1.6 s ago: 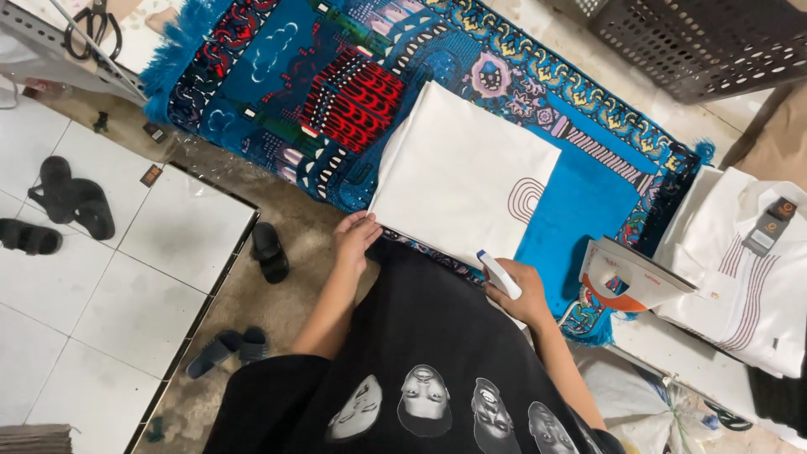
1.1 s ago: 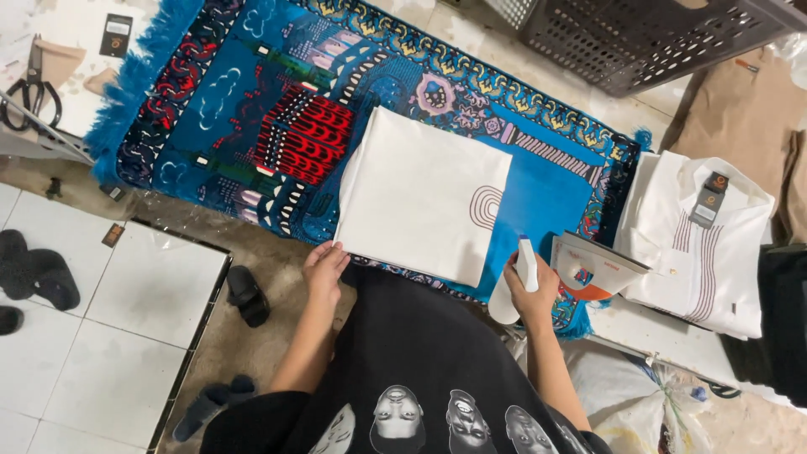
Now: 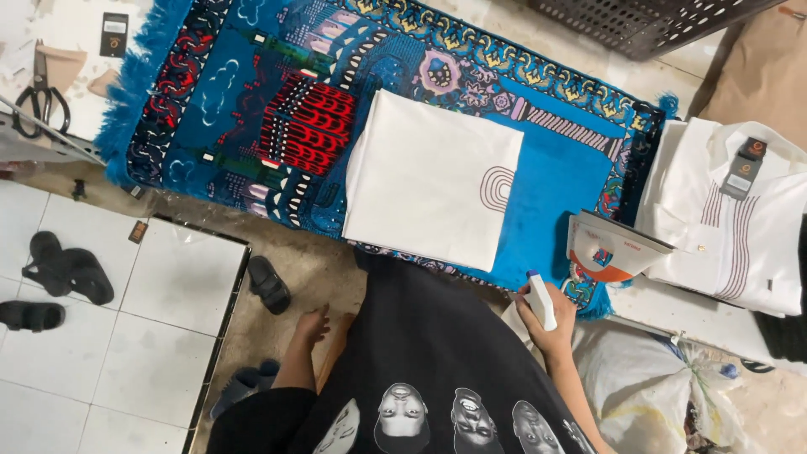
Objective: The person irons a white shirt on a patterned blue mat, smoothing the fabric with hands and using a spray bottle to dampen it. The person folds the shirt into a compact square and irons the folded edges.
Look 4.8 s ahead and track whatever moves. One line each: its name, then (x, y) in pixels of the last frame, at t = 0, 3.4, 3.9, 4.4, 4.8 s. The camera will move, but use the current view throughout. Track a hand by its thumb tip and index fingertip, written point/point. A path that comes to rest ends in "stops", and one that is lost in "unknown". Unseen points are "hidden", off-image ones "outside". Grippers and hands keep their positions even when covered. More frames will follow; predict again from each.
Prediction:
white spray bottle with blue nozzle: (530, 315) (668, 301) stops
left hand: (329, 301)/(324, 310) (336, 280)/(329, 274) (308, 301)/(301, 305) (270, 293)/(269, 305) (278, 285)/(286, 281)

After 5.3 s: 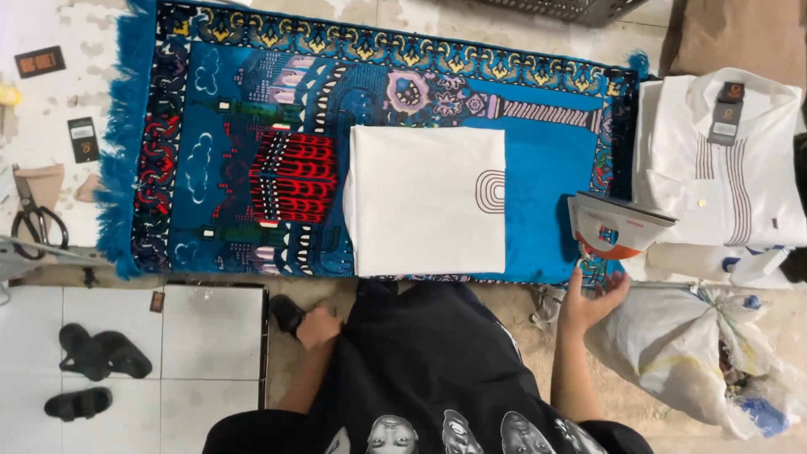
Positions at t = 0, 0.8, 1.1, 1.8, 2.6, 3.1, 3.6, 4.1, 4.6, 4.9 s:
orange and white clothes iron: (614, 228) (464, 239) (376, 227) (370, 254) (488, 243) (399, 253) (482, 254) (391, 259) (483, 242) (447, 226)
left hand: (336, 309)/(329, 312) (370, 263)/(362, 261) (367, 271)/(364, 263) (337, 256)/(343, 255) (361, 240)/(346, 223) (359, 269)/(350, 264) (358, 270)/(356, 267) stops
right hand: (574, 271)/(623, 275) (480, 240)/(483, 221) (375, 222)/(390, 211) (369, 255)/(387, 242) (492, 240)/(504, 237) (395, 264)/(409, 255) (486, 255)/(489, 257) (384, 273)/(399, 267) (487, 235)/(496, 243) (445, 224)/(461, 230)

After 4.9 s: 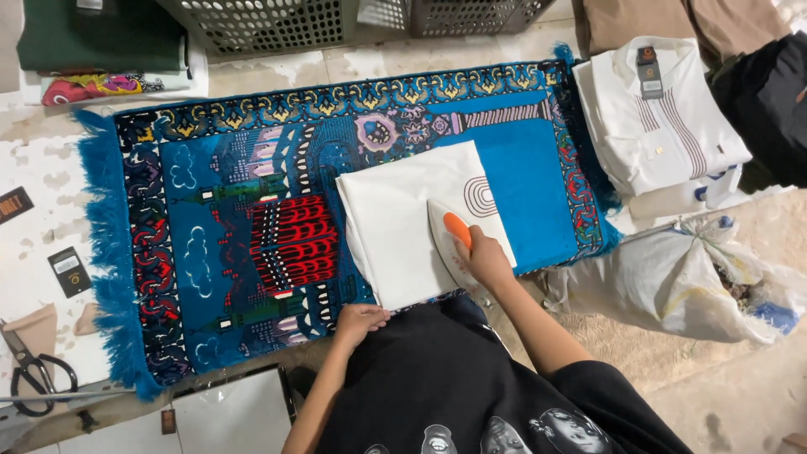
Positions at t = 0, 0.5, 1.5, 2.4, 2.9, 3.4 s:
orange and white clothes iron: (456, 241) (487, 199) (450, 186) (406, 204) (446, 182) (477, 179)
left hand: (386, 314)/(384, 309) (388, 311)/(381, 311) (382, 290)/(353, 271) (374, 286)/(366, 261) (379, 287)/(373, 263) (372, 280)/(373, 261)
right hand: (456, 240)/(469, 241) (480, 181)/(489, 189) (441, 173)/(456, 178) (396, 189)/(403, 196) (433, 166)/(451, 176) (475, 156)/(483, 165)

